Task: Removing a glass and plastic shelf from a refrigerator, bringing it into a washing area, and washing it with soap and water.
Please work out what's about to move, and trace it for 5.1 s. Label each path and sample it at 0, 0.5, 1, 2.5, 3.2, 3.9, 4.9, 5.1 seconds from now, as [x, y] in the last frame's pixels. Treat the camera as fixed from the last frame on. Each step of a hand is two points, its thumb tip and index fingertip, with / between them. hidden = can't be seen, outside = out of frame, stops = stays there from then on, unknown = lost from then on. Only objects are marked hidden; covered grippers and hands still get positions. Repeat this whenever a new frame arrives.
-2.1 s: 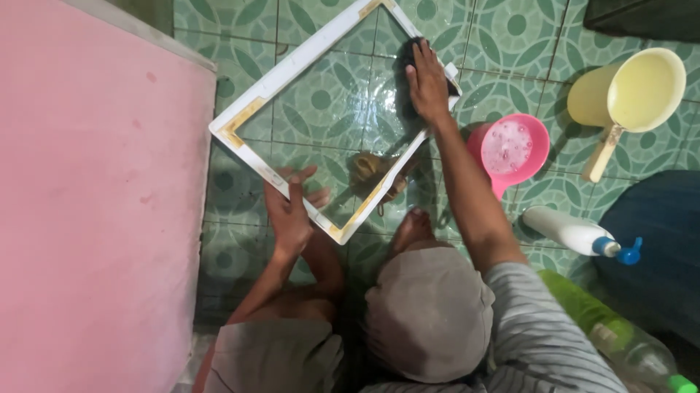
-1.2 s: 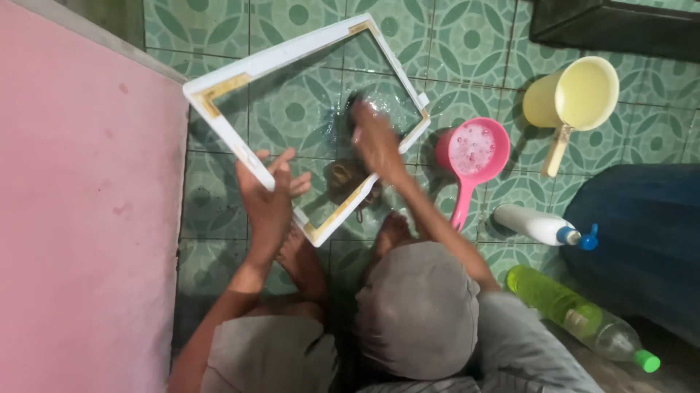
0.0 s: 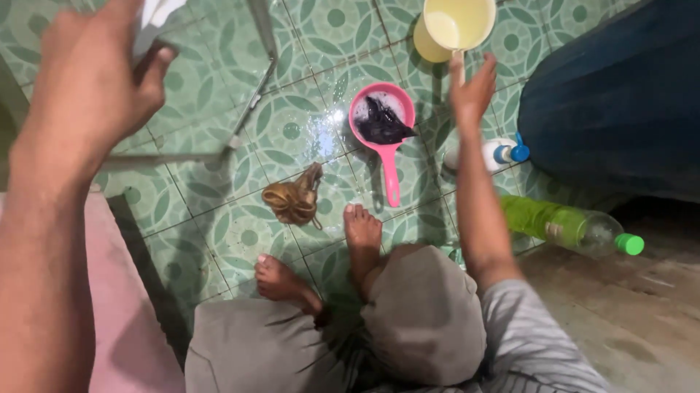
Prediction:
white-framed glass shelf: [197, 66] [216, 91] [255, 129] outside outside [263, 12] outside outside
pale yellow water dipper: [454, 26] [456, 28] outside outside outside outside outside outside
left hand: [164, 56]/[149, 11] [189, 122]/[213, 111] [264, 210]/[268, 194] outside outside [265, 54]/[260, 25] [211, 4]/outside [202, 2]/outside
right hand: [452, 59]/[476, 55] [432, 76]/[441, 78] outside outside outside [300, 92]/[343, 74] outside outside

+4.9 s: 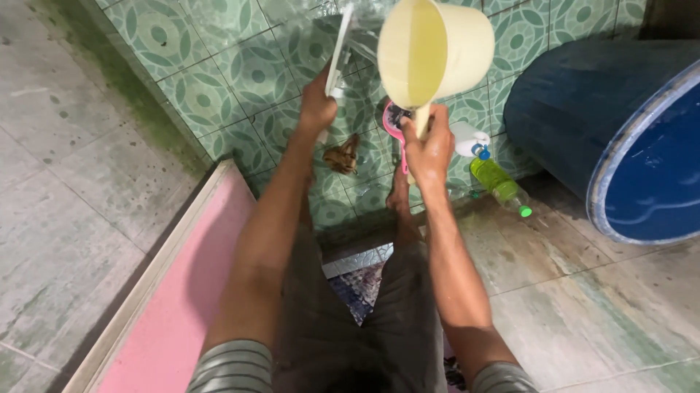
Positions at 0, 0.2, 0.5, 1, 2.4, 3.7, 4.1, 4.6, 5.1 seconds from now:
white-framed glass shelf: [350, 52] [350, 60] [317, 82] [312, 84] [330, 102] [320, 101] [320, 90] [299, 95] [308, 152]
pale yellow water dipper: [434, 52] [445, 74] [421, 102] [538, 151] [670, 174] [370, 158] [435, 142] [421, 157] [565, 202]
left hand: [327, 95]/[333, 55] [326, 103]/[346, 63] [328, 127]/[355, 103] [316, 144]/[336, 121] [345, 158]/[352, 127] [353, 161]/[346, 136] [331, 140]/[333, 112] [281, 105]/[280, 95] [298, 177]/[291, 158]
right hand: [405, 120]/[421, 116] [415, 134]/[430, 131] [407, 169]/[419, 156] [478, 199]/[503, 191] [617, 206]/[623, 199] [383, 212]/[388, 199] [417, 198]/[430, 192] [406, 212]/[416, 205] [519, 236]/[523, 230]

